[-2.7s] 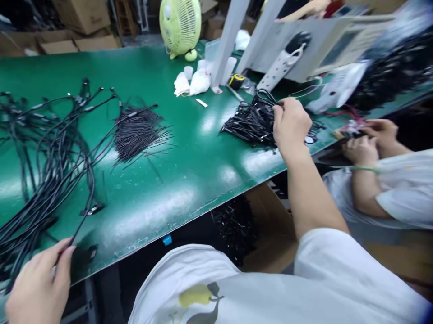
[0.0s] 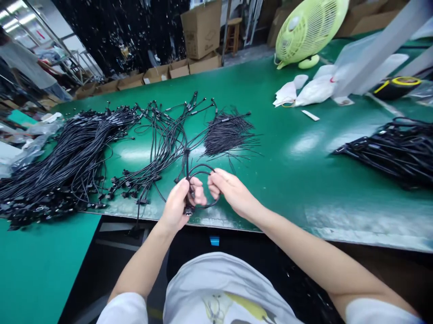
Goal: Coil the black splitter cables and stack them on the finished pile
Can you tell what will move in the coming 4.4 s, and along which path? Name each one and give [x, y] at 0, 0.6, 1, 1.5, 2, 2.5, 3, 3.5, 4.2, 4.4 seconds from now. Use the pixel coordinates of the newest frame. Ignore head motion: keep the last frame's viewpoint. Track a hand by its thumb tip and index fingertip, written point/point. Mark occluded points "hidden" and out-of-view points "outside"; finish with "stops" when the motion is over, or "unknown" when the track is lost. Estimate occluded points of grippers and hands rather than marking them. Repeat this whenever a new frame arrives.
black splitter cable: [198, 178] [212, 181] [223, 191] [230, 211] [226, 206] [230, 211] [232, 209] [227, 202] [223, 199] [223, 199]
left hand: [192, 180]/[203, 186] [197, 186]/[211, 194] [212, 195]/[221, 203] [232, 208]/[242, 219] [237, 206]/[235, 212] [235, 211]/[231, 218] [233, 206]/[231, 220] [227, 205]/[224, 213] [223, 201]/[232, 211] [222, 201]/[232, 210]
right hand: [210, 168]/[211, 178] [227, 159]/[219, 180] [233, 172]/[225, 178] [223, 173]/[222, 174] [222, 177]/[214, 182] [236, 211]/[238, 213] [232, 209]/[236, 205] [231, 202]/[230, 198] [230, 188]/[223, 178] [229, 187]/[224, 178]

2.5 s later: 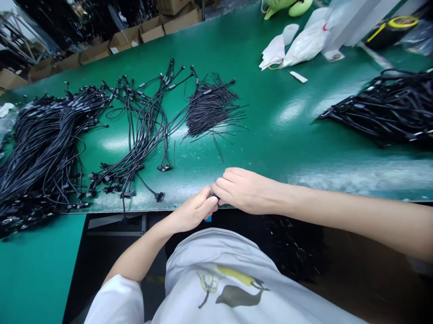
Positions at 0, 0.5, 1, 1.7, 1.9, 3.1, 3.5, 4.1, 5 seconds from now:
black splitter cable: [214, 195] [216, 192] [212, 186] [206, 183] [206, 184] hidden hidden [211, 177] [214, 162]
left hand: [218, 195]/[216, 202] [217, 190]/[216, 203] [212, 188]/[210, 197] [205, 186]/[216, 194] [204, 187]/[216, 194] unknown
right hand: [221, 194]/[223, 195] [216, 193]/[220, 187] [215, 186]/[215, 181] [212, 171]/[205, 161] [212, 170]/[206, 162] unknown

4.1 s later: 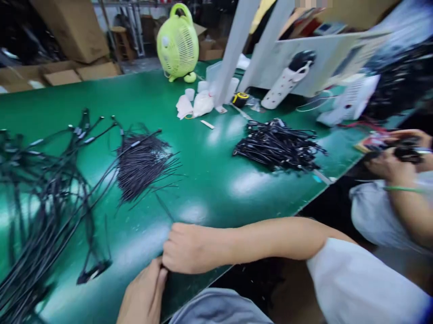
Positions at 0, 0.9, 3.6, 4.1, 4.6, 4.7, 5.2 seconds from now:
black splitter cable: [162, 263] [159, 248] hidden hidden [144, 259] [175, 232] [290, 131]
left hand: [165, 273]/[165, 257] [154, 271]/[159, 245] unknown
right hand: [163, 265]/[172, 262] [186, 230]/[189, 231] unknown

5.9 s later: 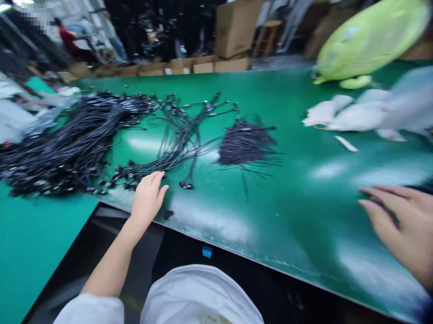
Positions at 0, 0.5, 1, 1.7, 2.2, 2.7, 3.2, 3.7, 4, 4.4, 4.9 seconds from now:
black splitter cable: hidden hidden [190, 145] [148, 78] [182, 149] [200, 158] [218, 201] [216, 189] [191, 176] [195, 180] [222, 205]
left hand: [165, 184]/[164, 171] [165, 178]/[158, 159] [181, 173]/[188, 168] [107, 139]/[114, 139] [120, 166]/[133, 168] [138, 166]/[146, 164] [211, 206]/[218, 213] [195, 179]/[207, 193] [157, 170]/[173, 171] [155, 180]/[169, 178] [214, 216]/[218, 221]

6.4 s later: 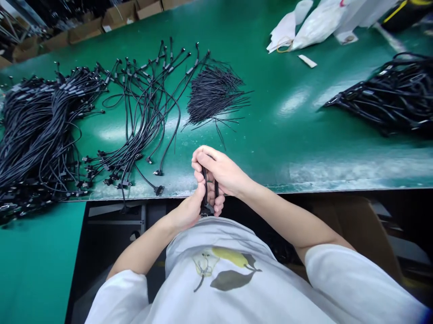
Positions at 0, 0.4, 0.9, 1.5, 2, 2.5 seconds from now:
black splitter cable: [209, 189] [215, 184] [216, 179] [207, 177] [217, 182] [216, 175]
left hand: [205, 178]/[224, 194] [211, 184]/[223, 188] [223, 186]/[223, 192] [214, 174]/[211, 184] [215, 184]/[212, 192] [216, 175]/[213, 186]
right hand: [195, 153]/[197, 161] [201, 141]/[205, 150] [205, 138]/[211, 150] [220, 169]/[209, 163] [222, 186]/[225, 184] [222, 175]/[225, 175]

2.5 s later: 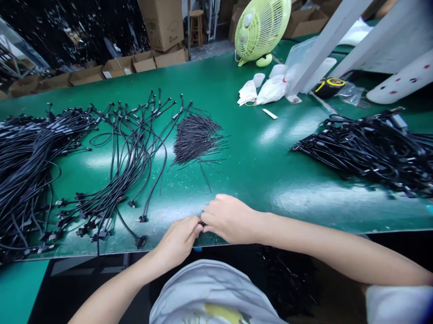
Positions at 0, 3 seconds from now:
black splitter cable: [202, 223] [195, 200]
left hand: [201, 224]/[199, 236] [200, 237]/[208, 236]
right hand: [207, 225]/[210, 223] [195, 211]/[201, 220]

